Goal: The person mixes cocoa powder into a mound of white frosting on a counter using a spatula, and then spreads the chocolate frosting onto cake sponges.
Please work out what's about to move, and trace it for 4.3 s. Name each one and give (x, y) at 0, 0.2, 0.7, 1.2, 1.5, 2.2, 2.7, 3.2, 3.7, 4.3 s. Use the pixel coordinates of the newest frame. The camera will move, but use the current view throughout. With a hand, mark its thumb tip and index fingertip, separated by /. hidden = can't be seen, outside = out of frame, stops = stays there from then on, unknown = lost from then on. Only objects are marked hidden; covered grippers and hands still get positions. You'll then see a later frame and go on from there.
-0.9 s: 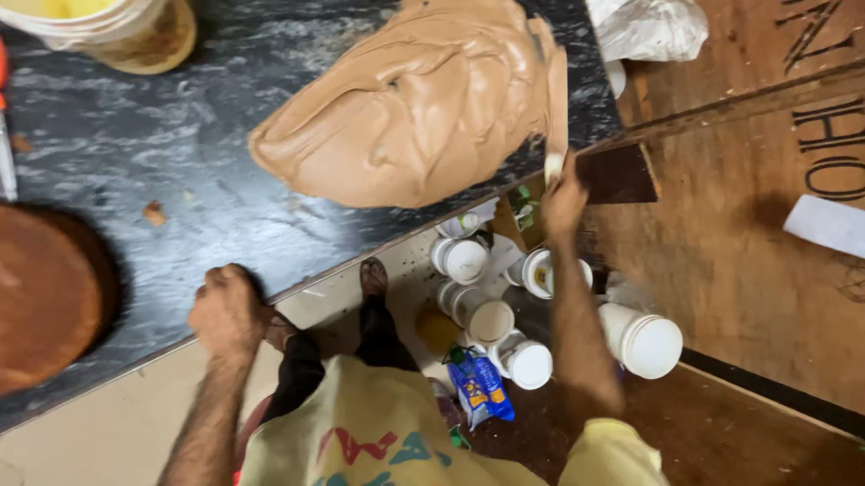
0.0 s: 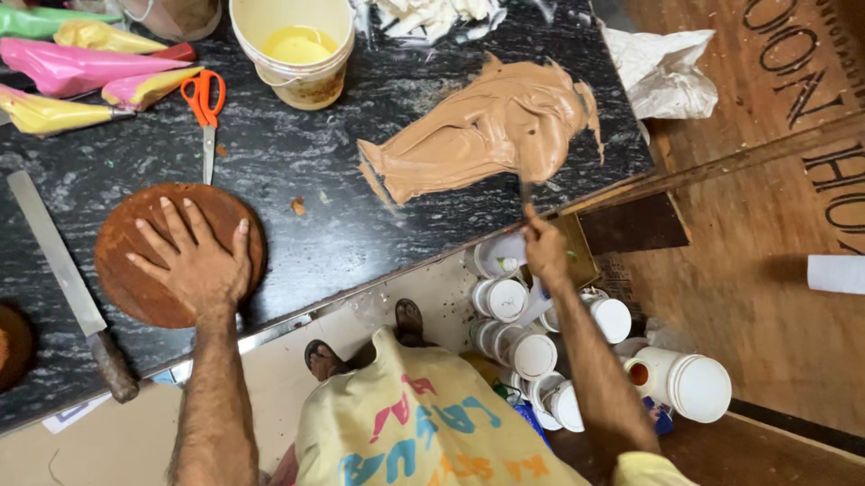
metal icing spatula: (524, 182) (420, 197) (485, 201) (535, 157) (561, 176) (413, 254) (445, 204) (498, 203) (411, 167) (454, 198)
large round brown sponge layer: (180, 254) (180, 254) (191, 259) (222, 258) (220, 271) (220, 271) (201, 276) (197, 280) (205, 284) (227, 278)
mound of chocolate frosting: (489, 128) (490, 118) (511, 124) (536, 111) (522, 109) (564, 118) (538, 132) (534, 132) (528, 135) (501, 132)
left hand: (246, 221)/(186, 197) (252, 221)/(193, 198) (163, 208)/(114, 217) (203, 211)/(140, 215) (249, 225)/(180, 202) (208, 256)/(141, 250) (157, 304)/(109, 303) (154, 309)/(108, 307) (157, 323)/(113, 321) (134, 372)/(97, 377)
right hand: (522, 229)/(520, 204) (459, 244)/(445, 213) (484, 240)/(483, 216) (535, 218)/(540, 184) (555, 223)/(563, 192) (454, 286)/(445, 262) (465, 275)/(464, 238) (494, 267)/(499, 250) (444, 225)/(450, 203) (463, 246)/(471, 243)

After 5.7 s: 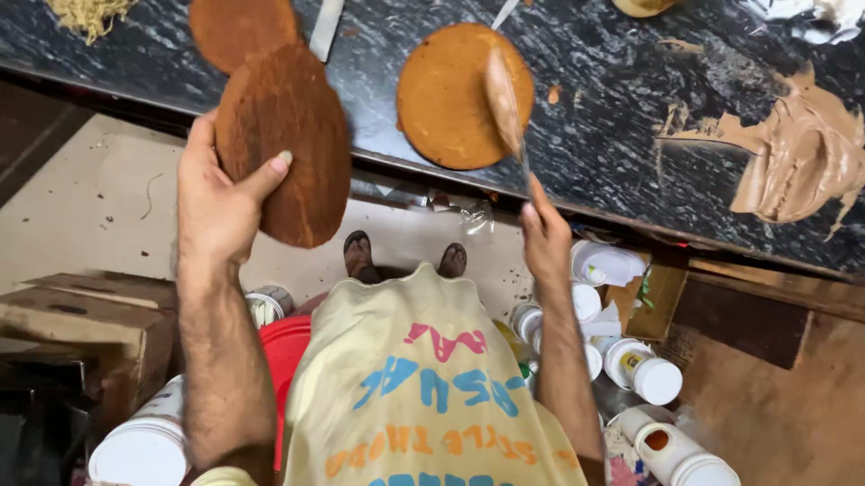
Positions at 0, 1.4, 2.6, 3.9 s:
metal icing spatula: (515, 135) (531, 138) (547, 110) (506, 167)
large round brown sponge layer: (284, 142) (259, 197) (283, 213) (306, 242)
left hand: (290, 157)/(252, 103) (260, 210)/(237, 166) (286, 231)/(258, 191) (307, 253)/(272, 213)
right hand: (524, 207)/(530, 176) (526, 196)/(534, 169) (550, 176)/(557, 147) (544, 234)/(535, 204)

